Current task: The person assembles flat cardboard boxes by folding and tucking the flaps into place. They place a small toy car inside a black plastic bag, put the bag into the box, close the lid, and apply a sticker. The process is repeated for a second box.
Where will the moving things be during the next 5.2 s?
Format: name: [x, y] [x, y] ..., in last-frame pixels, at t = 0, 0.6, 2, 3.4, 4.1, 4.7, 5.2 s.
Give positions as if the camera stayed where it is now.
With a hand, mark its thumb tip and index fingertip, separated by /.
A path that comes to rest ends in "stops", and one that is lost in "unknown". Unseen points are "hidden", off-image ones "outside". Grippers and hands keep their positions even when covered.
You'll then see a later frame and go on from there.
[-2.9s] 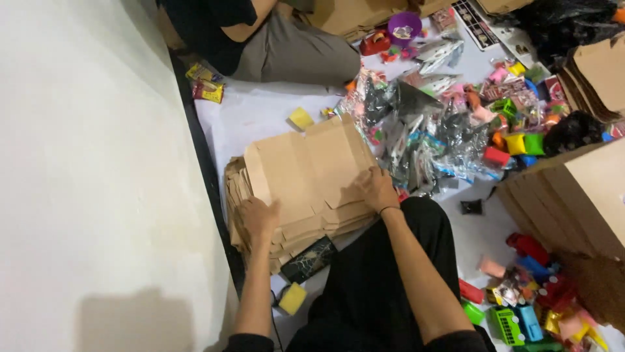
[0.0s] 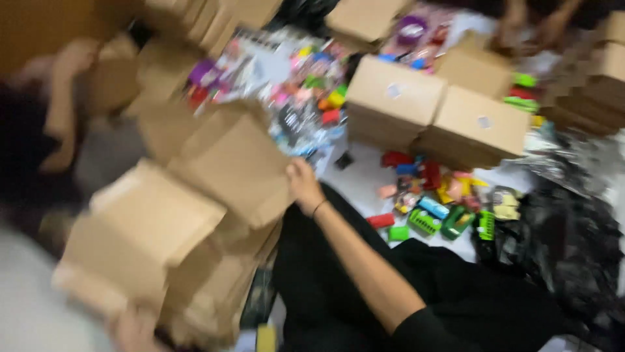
brown cardboard box blank: [232, 164] [230, 189] [283, 239] [304, 248] [305, 246] [327, 207] [452, 177]
brown cardboard box blank: hidden [120, 228] [241, 189] [274, 193] [286, 184] [190, 203] [207, 221]
right hand: [290, 171]/[286, 168] [278, 177]/[274, 171] [323, 205]/[322, 206] [331, 187]/[332, 175] [334, 186]/[338, 174] [416, 193]/[412, 173] [554, 193]/[554, 176]

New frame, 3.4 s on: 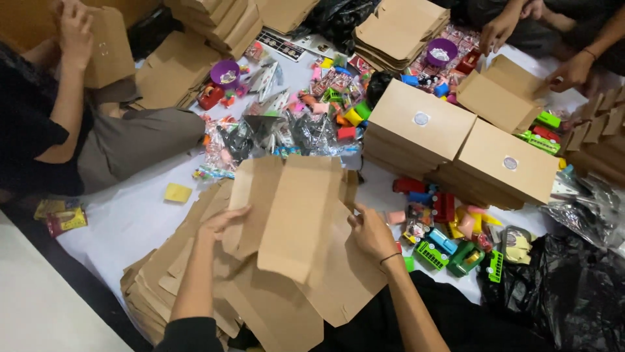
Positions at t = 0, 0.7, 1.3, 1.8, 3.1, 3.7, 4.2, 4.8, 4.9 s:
brown cardboard box blank: [317, 284] [321, 285] [349, 248] [485, 229] [443, 280] [461, 294] [477, 315] [467, 341] [464, 338]
brown cardboard box blank: [285, 215] [299, 211] [196, 222] [210, 247] [200, 248] stops
left hand: [246, 206]/[246, 209] [274, 190]/[264, 188] [166, 247]/[161, 250] [197, 260]/[184, 247] [390, 211]/[405, 210] [446, 235]/[436, 225] [438, 252]/[459, 242] [412, 260]/[441, 267] [416, 269]/[437, 266]
right hand: [350, 221]/[350, 207] [356, 223]/[359, 209] [445, 241]/[442, 220] [602, 262]/[601, 243] [496, 291]/[485, 273] [531, 292]/[516, 269] [534, 297]/[532, 277] [545, 334]/[516, 306] [532, 339]/[510, 307]

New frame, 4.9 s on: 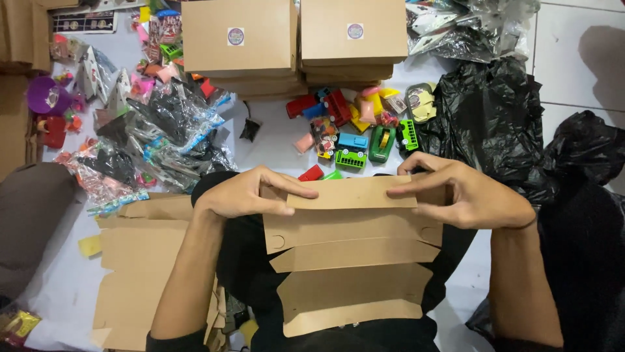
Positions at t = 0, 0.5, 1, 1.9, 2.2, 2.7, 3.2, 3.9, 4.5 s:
brown cardboard box blank: [353, 250] [356, 248] [354, 241] [369, 230] [369, 227] [367, 227] [367, 227] [352, 230] [336, 220]
left hand: [287, 213]/[311, 195] [302, 194]/[309, 154] [313, 196]/[308, 188] [379, 177]/[374, 180] [382, 180]/[374, 179] [376, 181]/[371, 178] [378, 180]/[373, 175] [305, 184]/[281, 174] [303, 174]/[297, 165]
right hand: [417, 213]/[389, 195] [401, 191]/[402, 164] [403, 173]/[400, 176] [387, 174]/[385, 171] [384, 176]/[383, 172] [381, 179]/[379, 174] [382, 178]/[379, 175] [406, 169]/[402, 162] [391, 180]/[404, 162]

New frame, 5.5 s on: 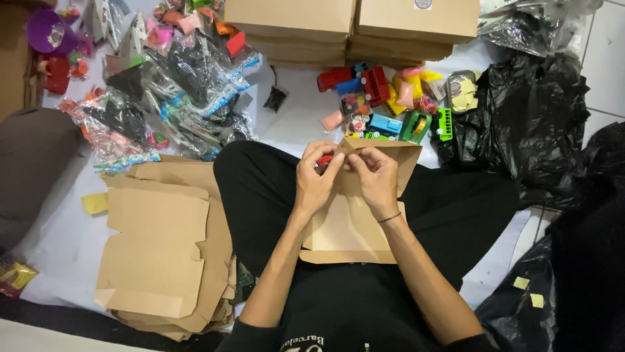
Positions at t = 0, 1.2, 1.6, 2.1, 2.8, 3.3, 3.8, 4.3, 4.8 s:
brown cardboard box blank: [352, 202] [361, 205] [383, 208] [378, 203] [379, 195] [385, 175] [391, 162] [391, 166] [392, 158]
left hand: [342, 155]/[341, 152] [353, 169]/[349, 143] [350, 161]/[347, 141] [335, 145]/[333, 132] [318, 130]/[325, 128] [310, 121]/[332, 109] [342, 167]/[347, 162] [348, 164]/[347, 152] [346, 154]/[344, 147]
right hand: [352, 156]/[351, 154] [352, 162]/[351, 162] [346, 157]/[348, 153] [425, 156]/[450, 148] [449, 160]/[426, 153] [433, 177]/[428, 170] [426, 180]/[430, 162] [436, 174]/[431, 173] [434, 161]/[433, 157]

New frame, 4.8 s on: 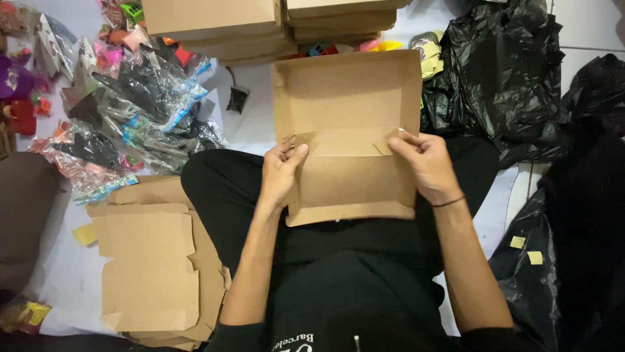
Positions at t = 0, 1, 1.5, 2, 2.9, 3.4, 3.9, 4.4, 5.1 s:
brown cardboard box blank: [350, 145] [343, 140] [338, 143] [285, 163] [313, 193] [314, 198] [308, 198] [313, 200] [312, 213]
left hand: [304, 149]/[302, 142] [306, 170]/[307, 162] [310, 170]/[308, 168] [348, 223]/[343, 207] [292, 151]/[291, 133] [266, 116]/[292, 114] [294, 122]/[282, 115] [291, 138]/[298, 118] [275, 166]/[286, 158]
right hand: [390, 140]/[390, 136] [391, 156]/[385, 142] [385, 152]/[383, 140] [362, 165]/[364, 132] [401, 131]/[380, 126] [385, 137]/[364, 134] [392, 149]/[368, 132] [375, 150]/[371, 136] [367, 174]/[353, 162]

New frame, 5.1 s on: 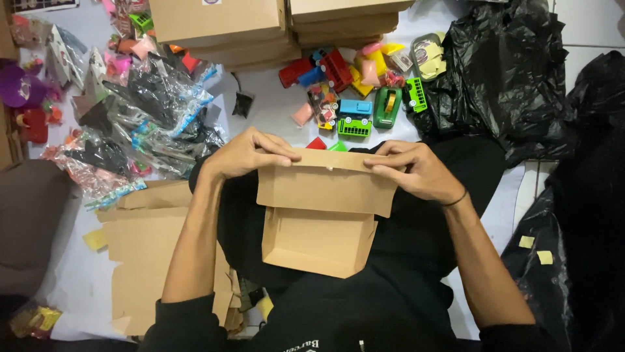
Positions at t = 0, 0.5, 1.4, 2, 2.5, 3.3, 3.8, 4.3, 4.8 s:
brown cardboard box blank: [322, 210] [324, 201] [317, 198] [316, 200] [316, 201] [314, 200] [316, 202] [316, 201] [327, 206]
left hand: [285, 163]/[296, 156] [291, 146]/[287, 118] [373, 161]/[370, 156] [372, 162]/[370, 162] [374, 165]/[367, 159] [364, 163]/[364, 159] [355, 160]/[358, 159] [363, 163]/[365, 160] [281, 147]/[262, 134]
right hand: [377, 171]/[363, 159] [380, 157]/[389, 150] [378, 153]/[376, 150] [379, 156]/[373, 158] [376, 158]/[374, 159] [373, 162]/[374, 155] [370, 166]/[373, 160] [365, 163]/[374, 151] [396, 153]/[394, 145]

